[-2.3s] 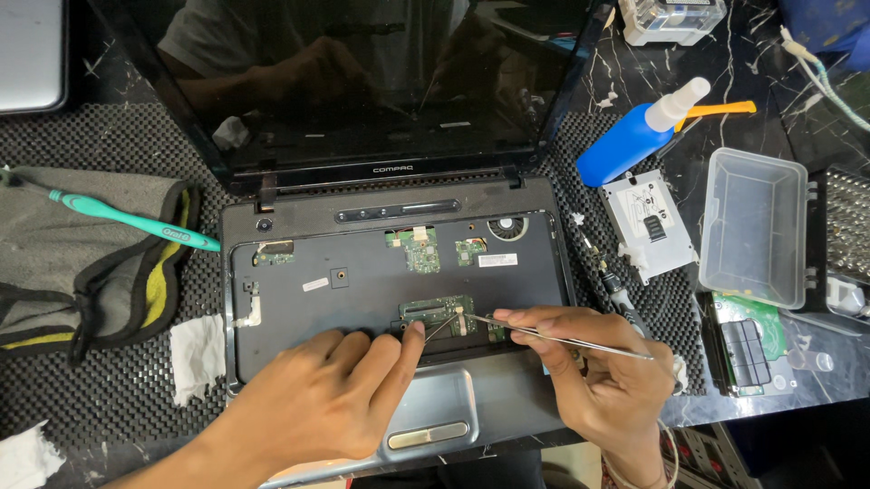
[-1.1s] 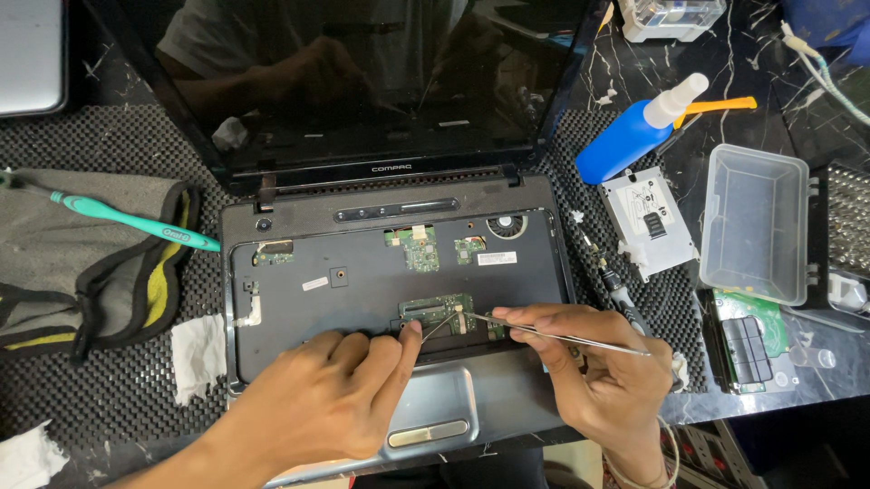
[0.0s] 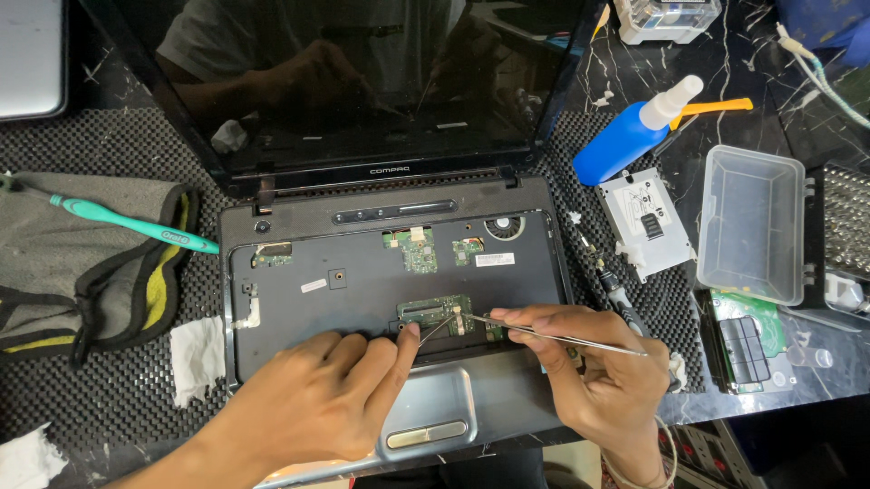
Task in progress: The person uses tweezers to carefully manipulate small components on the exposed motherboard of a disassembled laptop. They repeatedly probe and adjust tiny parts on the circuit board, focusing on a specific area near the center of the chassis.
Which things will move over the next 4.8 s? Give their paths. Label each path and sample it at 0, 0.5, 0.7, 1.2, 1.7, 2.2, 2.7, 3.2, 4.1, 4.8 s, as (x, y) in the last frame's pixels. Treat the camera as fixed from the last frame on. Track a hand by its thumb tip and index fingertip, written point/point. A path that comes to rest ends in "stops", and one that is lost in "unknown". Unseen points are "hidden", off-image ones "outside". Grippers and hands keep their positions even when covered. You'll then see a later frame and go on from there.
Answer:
curved-tip metal tweezers: (556, 337) (555, 336) (556, 336) (556, 334) (556, 336) (572, 299) (551, 268) (550, 319) (558, 326) (558, 327)
straight metal tweezers: (419, 341) (418, 340) (418, 340) (412, 338) (411, 334) (411, 296) (413, 288) (390, 307) (395, 312) (396, 317)
left hand: (381, 357)/(409, 329) (377, 355)/(407, 329) (375, 359)/(407, 327) (369, 357)/(401, 329) (388, 339)/(397, 323) (411, 324)/(401, 293) (411, 303)/(418, 288) (397, 320)/(415, 312) stops
right hand: (528, 330)/(539, 329) (535, 329)/(539, 327) (529, 329)/(539, 328) (532, 327)/(538, 328) (522, 330)/(536, 327) (575, 303)/(550, 309) (565, 272)/(512, 261) (569, 325)/(546, 309) (581, 329)/(551, 316) (582, 330)/(549, 319)

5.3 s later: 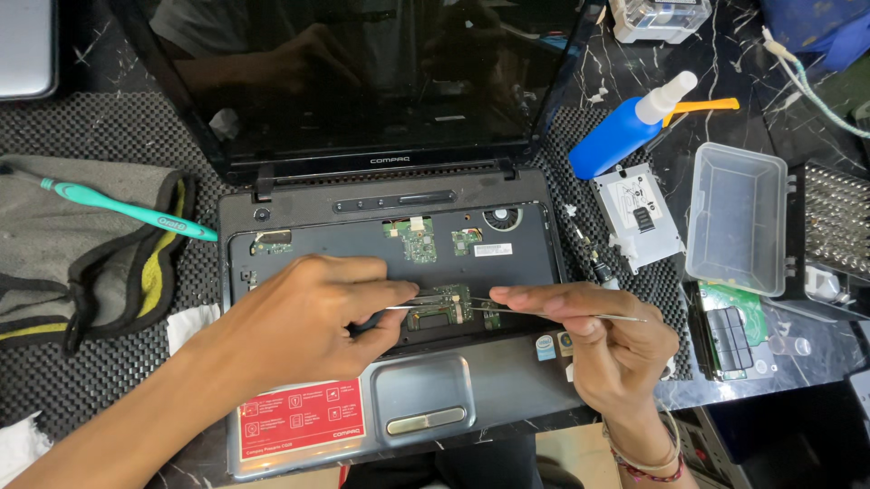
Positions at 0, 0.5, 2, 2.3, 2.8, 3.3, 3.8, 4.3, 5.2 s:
curved-tip metal tweezers: (557, 312) (557, 312) (550, 315) (550, 321) (564, 315) (497, 248) (459, 249) stops
straight metal tweezers: (400, 304) (401, 303) (400, 305) (402, 304) (396, 305) (411, 280) (438, 290) (471, 288) (543, 297)
left hand: (396, 311)/(414, 300) (394, 308)/(413, 296) (395, 310)/(409, 302) (395, 310)/(411, 301) (391, 310)/(408, 306) (406, 288)/(424, 265) (426, 303)/(430, 309) (422, 342)/(463, 270) (427, 314)/(419, 320)
right hand: (580, 315)/(549, 306) (581, 314)/(549, 307) (546, 312)/(548, 319) (539, 314)/(543, 325) (574, 313)/(578, 301) (483, 261)/(482, 223) (453, 299)/(452, 276) (488, 306)/(488, 290) (491, 317)/(519, 250)

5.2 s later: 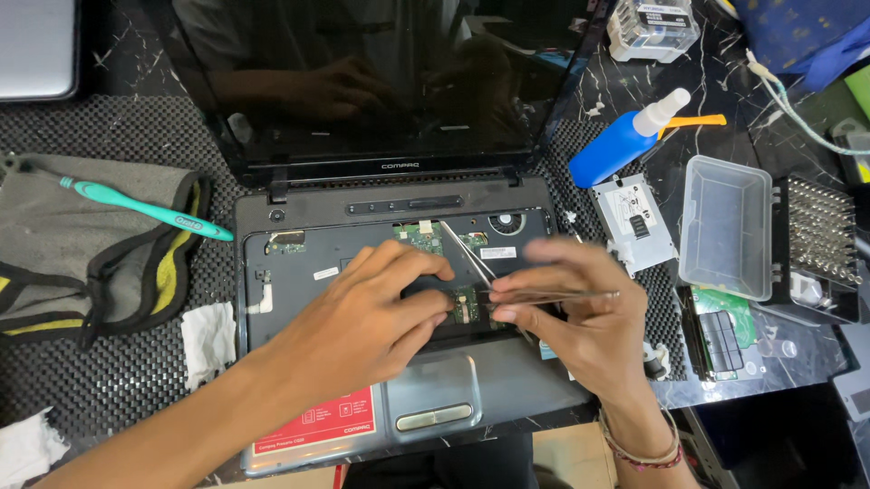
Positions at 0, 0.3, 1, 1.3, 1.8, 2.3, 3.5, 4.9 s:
straight metal tweezers: (551, 295) (549, 313) (544, 304) (541, 300) (537, 296) (540, 294) (528, 298) (536, 291)
left hand: (439, 311)/(431, 317) (443, 297)/(451, 288) (440, 296)/(448, 284) (441, 299)/(449, 285) stops
right hand: (500, 314)/(528, 250) (492, 321)/(512, 304) (491, 313)/(510, 301) (489, 312)/(506, 298) (489, 308)/(500, 298) (490, 310)/(509, 292) (479, 311)/(489, 298) (488, 305)/(501, 294)

